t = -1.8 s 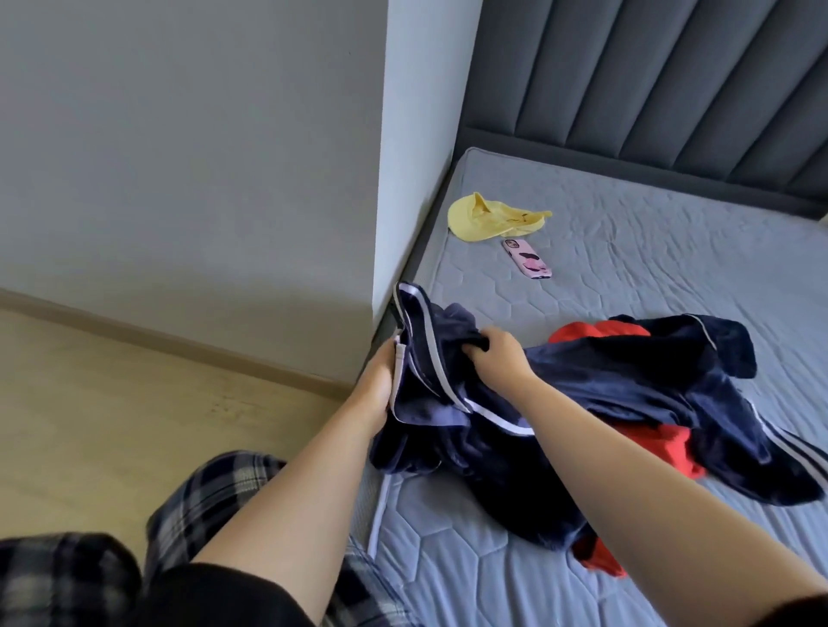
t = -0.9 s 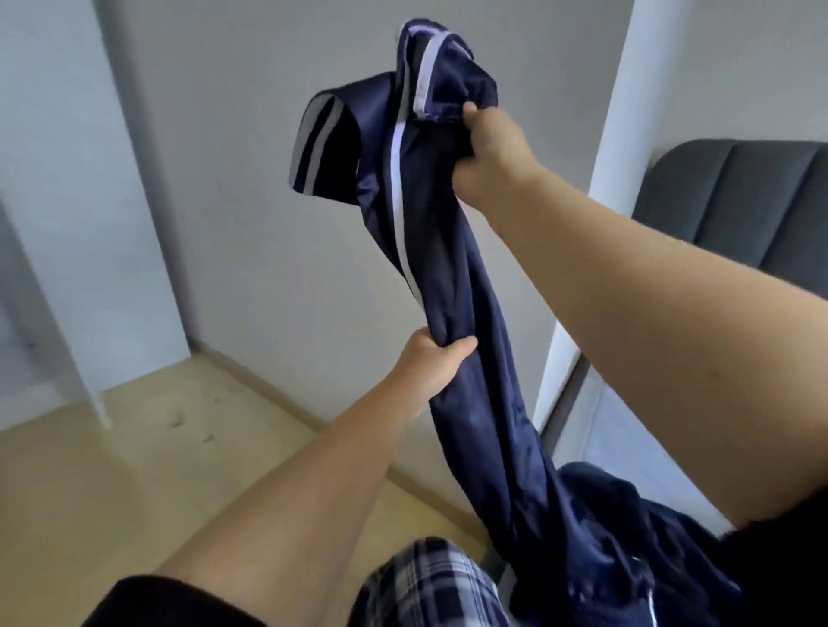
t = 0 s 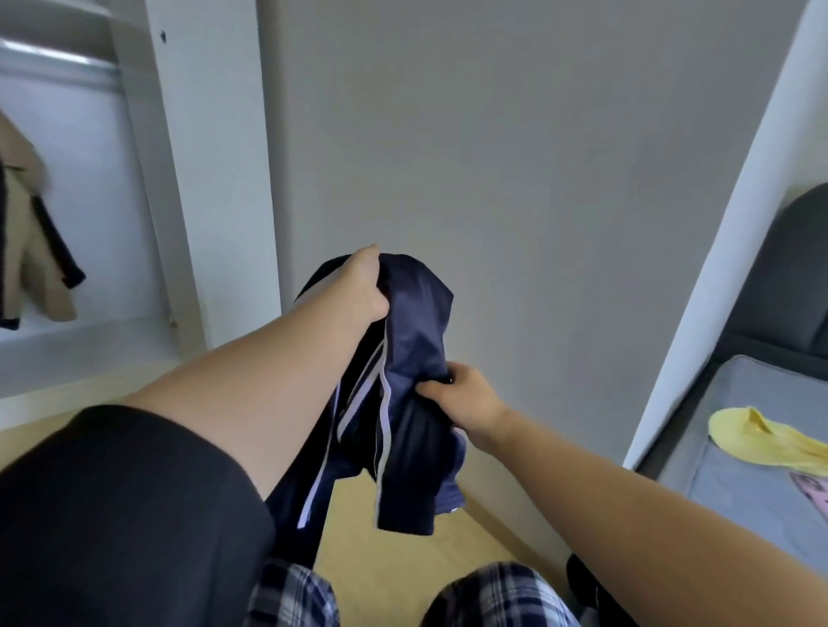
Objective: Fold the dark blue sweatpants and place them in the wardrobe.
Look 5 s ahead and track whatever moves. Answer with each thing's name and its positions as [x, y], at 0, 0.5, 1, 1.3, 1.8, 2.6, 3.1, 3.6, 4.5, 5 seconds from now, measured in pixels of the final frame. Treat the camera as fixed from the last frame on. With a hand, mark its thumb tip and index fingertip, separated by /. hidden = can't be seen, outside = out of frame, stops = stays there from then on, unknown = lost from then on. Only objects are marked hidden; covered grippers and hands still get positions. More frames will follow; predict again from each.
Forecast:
dark blue sweatpants with white stripes: [404, 381] [412, 371] [493, 402] [490, 397] [459, 420] [467, 425] [444, 427] [462, 427] [453, 302] [459, 301]
left hand: [385, 247]/[402, 257] [403, 268]/[410, 290] [486, 324]/[477, 278] [466, 310]/[477, 290] [479, 252]/[473, 260] [431, 290]/[432, 297] [471, 314]/[460, 304] [449, 283]/[435, 274] [425, 159]/[435, 157] [411, 129]/[402, 124]
right hand: [417, 389]/[418, 378] [472, 255]/[469, 267] [519, 268]/[523, 270] [553, 240]/[556, 236] [539, 278]/[519, 249] [520, 293]/[523, 253] [536, 302]/[525, 305] [493, 260]/[527, 284] [526, 145]/[530, 149] [546, 150]/[561, 146]

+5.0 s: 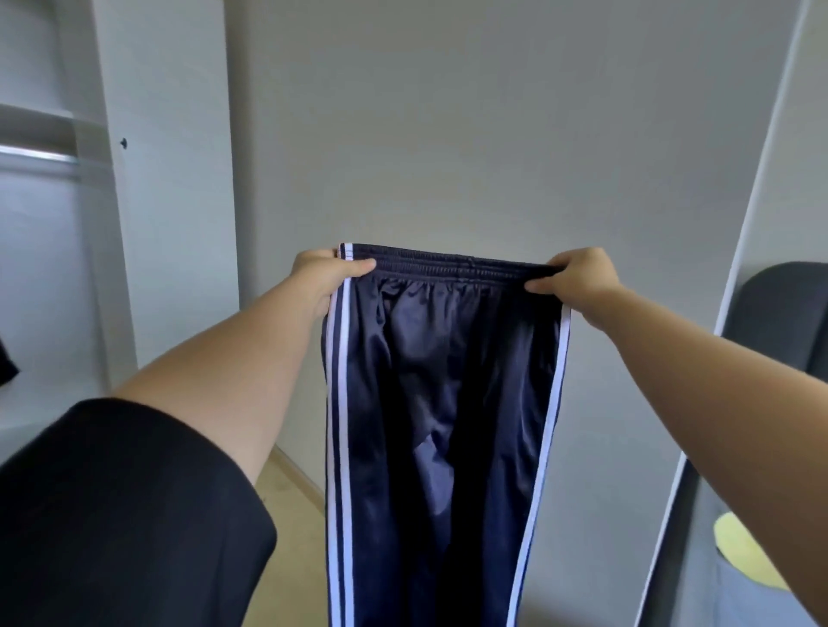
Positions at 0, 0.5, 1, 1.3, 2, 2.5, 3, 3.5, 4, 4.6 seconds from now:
dark blue sweatpants with white stripes: [440, 459] [443, 467] [440, 469] [454, 465] [438, 461] [432, 451] [431, 464] [416, 468] [420, 441] [432, 440]
left hand: [379, 266]/[369, 260] [385, 290]/[371, 285] [428, 255]/[464, 289] [460, 263]/[482, 278] [438, 292]/[436, 287] [446, 267]/[440, 268] [429, 254]/[418, 283] [416, 272]/[408, 281] [414, 245]/[411, 247] [418, 253]/[419, 260]
right hand: [524, 286]/[538, 282] [510, 302]/[528, 305] [472, 299]/[462, 291] [492, 309]/[483, 291] [496, 299]/[473, 279] [479, 267]/[476, 285] [479, 258]/[474, 303] [464, 297]/[458, 294] [479, 242]/[454, 247] [480, 260]/[472, 266]

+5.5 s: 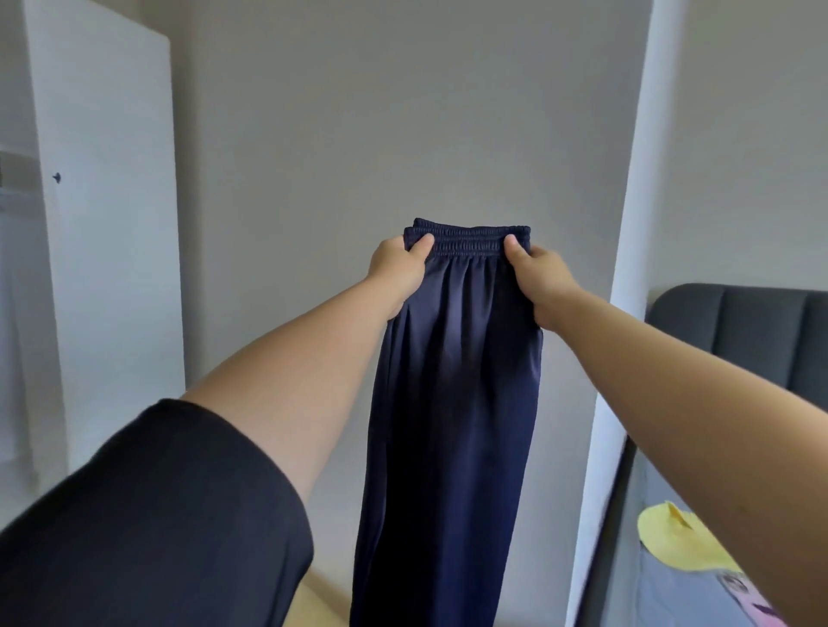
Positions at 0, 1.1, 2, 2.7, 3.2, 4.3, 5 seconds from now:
dark blue sweatpants with white stripes: [449, 440] [709, 506] outside outside outside outside outside
left hand: [426, 232]/[429, 250] [707, 335]/[669, 334] [803, 435]/[794, 446] outside outside outside outside
right hand: [507, 235]/[496, 258] [774, 345]/[766, 355] outside outside outside outside outside

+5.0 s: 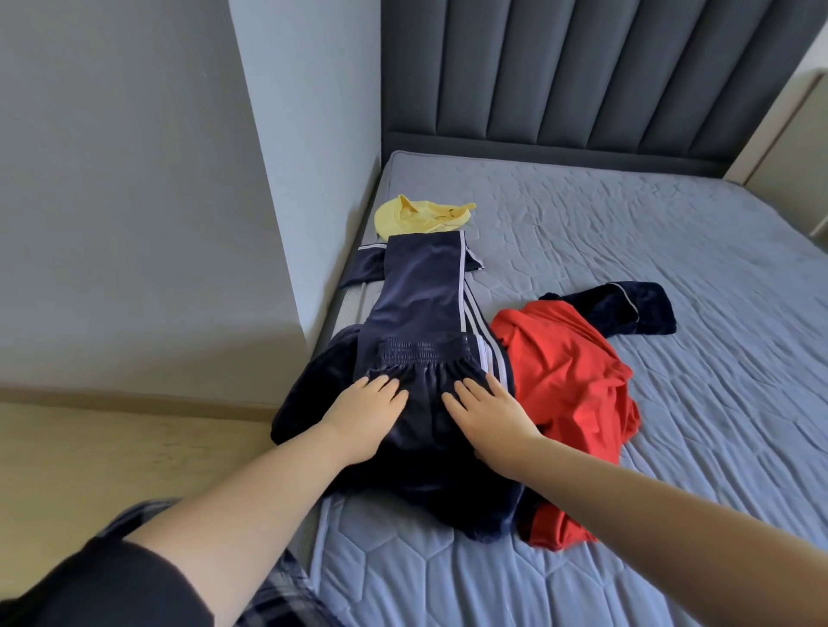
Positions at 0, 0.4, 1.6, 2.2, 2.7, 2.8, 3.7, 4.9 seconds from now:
dark blue sweatpants with white stripes: [422, 352] [423, 361] outside outside outside outside outside outside
left hand: [375, 418]/[404, 387] [369, 432]/[373, 429] unknown
right hand: [477, 437]/[450, 386] [485, 422]/[481, 421] unknown

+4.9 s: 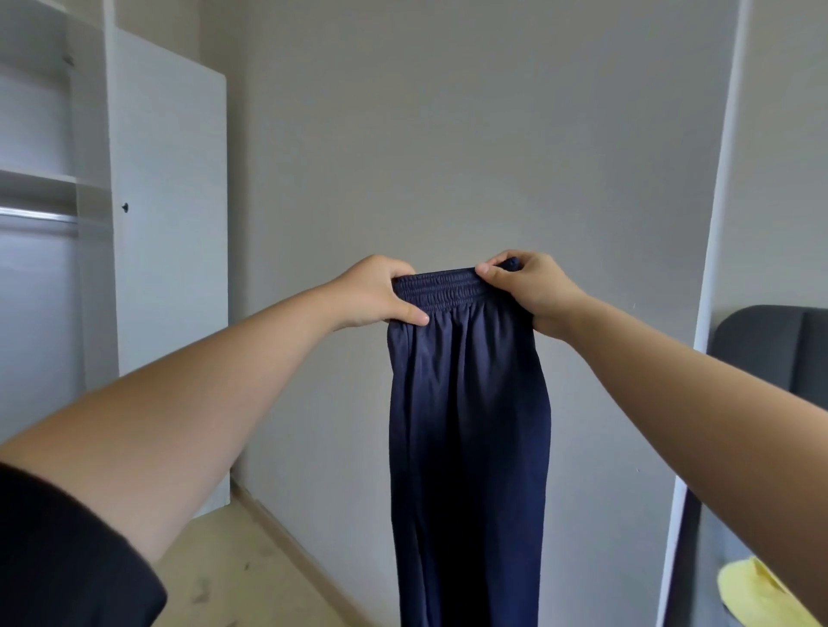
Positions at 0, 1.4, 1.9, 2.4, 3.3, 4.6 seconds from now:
dark blue sweatpants with white stripes: [468, 452] [435, 456] [437, 457] [442, 479] [447, 486] [444, 563]
left hand: [425, 322]/[414, 306] [419, 276]/[418, 289] [421, 331]/[427, 340] [428, 361]/[435, 376] [381, 326]/[391, 324] [364, 394]/[398, 389]
right hand: [473, 268]/[482, 274] [473, 307]/[462, 317] [496, 277]/[483, 310] [495, 327]/[495, 347] [513, 341]/[499, 352] [507, 409]/[499, 403]

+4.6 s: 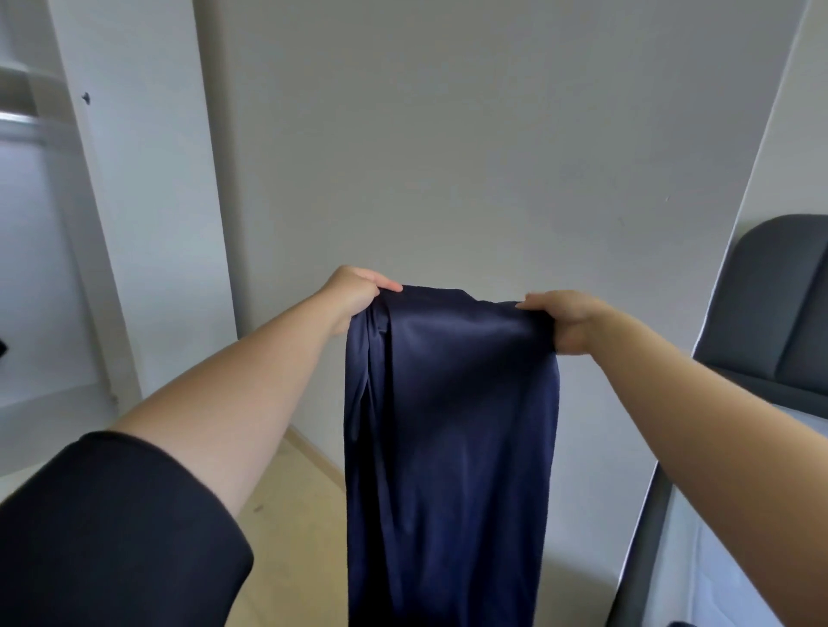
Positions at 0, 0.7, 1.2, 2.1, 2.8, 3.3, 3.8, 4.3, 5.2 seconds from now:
dark blue sweatpants with white stripes: [449, 452] [466, 461] [471, 448] [590, 393] outside outside outside outside outside
left hand: [367, 296]/[402, 290] [413, 341]/[424, 323] [412, 310]/[428, 306] [549, 203]/[524, 197] outside outside outside outside outside
right hand: [517, 310]/[509, 305] [530, 379]/[497, 358] [524, 321]/[526, 321] [786, 185]/[757, 177] outside outside outside outside outside

